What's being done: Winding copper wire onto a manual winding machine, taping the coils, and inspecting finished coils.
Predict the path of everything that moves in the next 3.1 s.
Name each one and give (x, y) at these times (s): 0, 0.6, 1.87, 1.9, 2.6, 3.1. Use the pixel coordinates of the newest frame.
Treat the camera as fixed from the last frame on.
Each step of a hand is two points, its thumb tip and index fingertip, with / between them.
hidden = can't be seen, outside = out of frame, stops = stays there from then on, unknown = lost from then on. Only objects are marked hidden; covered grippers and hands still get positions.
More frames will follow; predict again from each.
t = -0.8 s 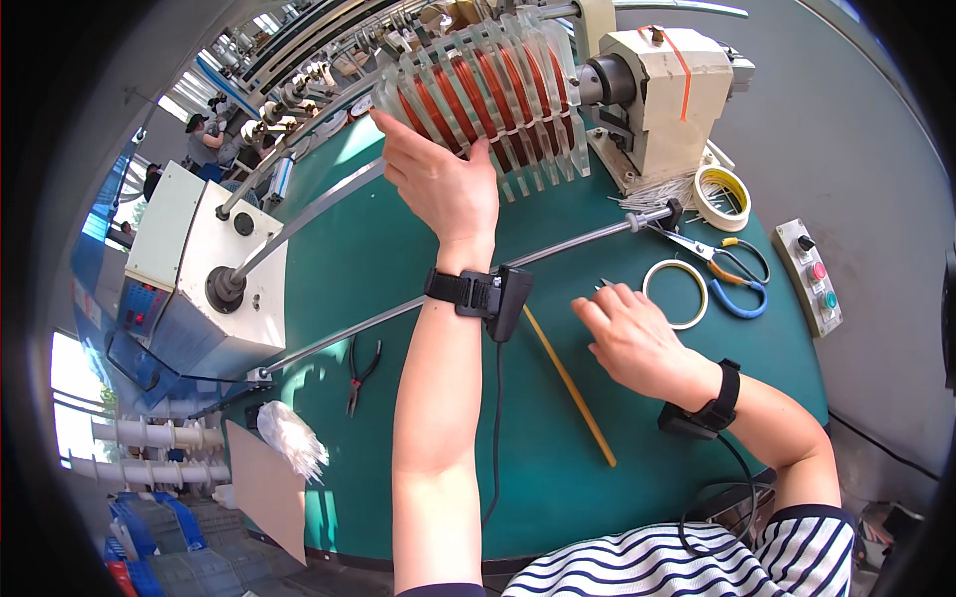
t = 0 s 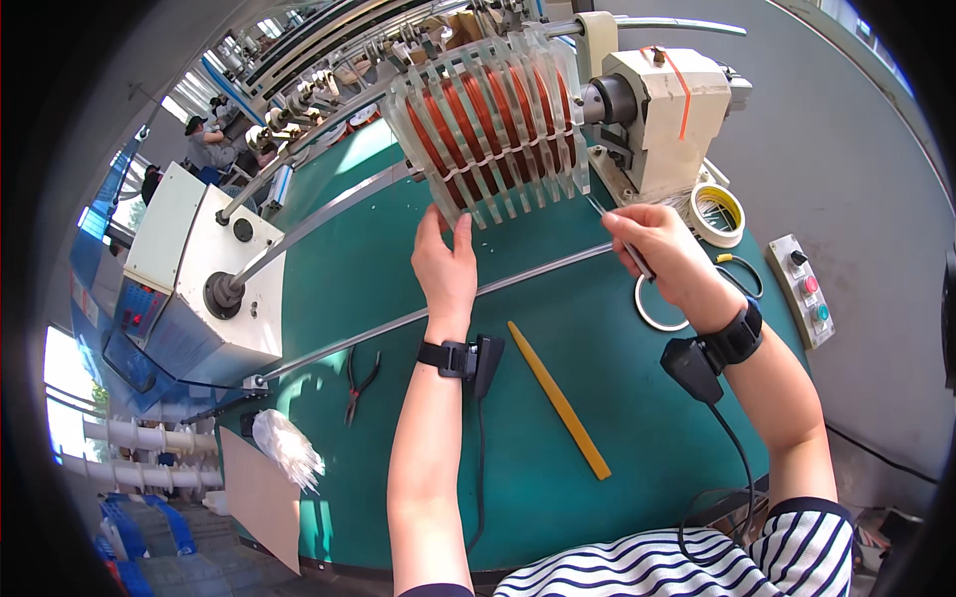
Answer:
small metal thread snips: (623, 242) (593, 176) (551, 198) (553, 202) (522, 210) (467, 291)
flat yellow tapered stick: (560, 400) (560, 400) (560, 400) (560, 400) (560, 400) (486, 428)
left hand: (461, 215)/(442, 204) (467, 223)/(450, 209) (469, 223)/(449, 209) (470, 224)/(449, 209) (488, 267)/(471, 241) (497, 438)/(491, 420)
right hand: (604, 216)/(602, 229) (569, 139)/(569, 161) (520, 160)/(520, 183) (519, 163)/(520, 185) (487, 175)/(490, 197) (464, 295)/(477, 314)

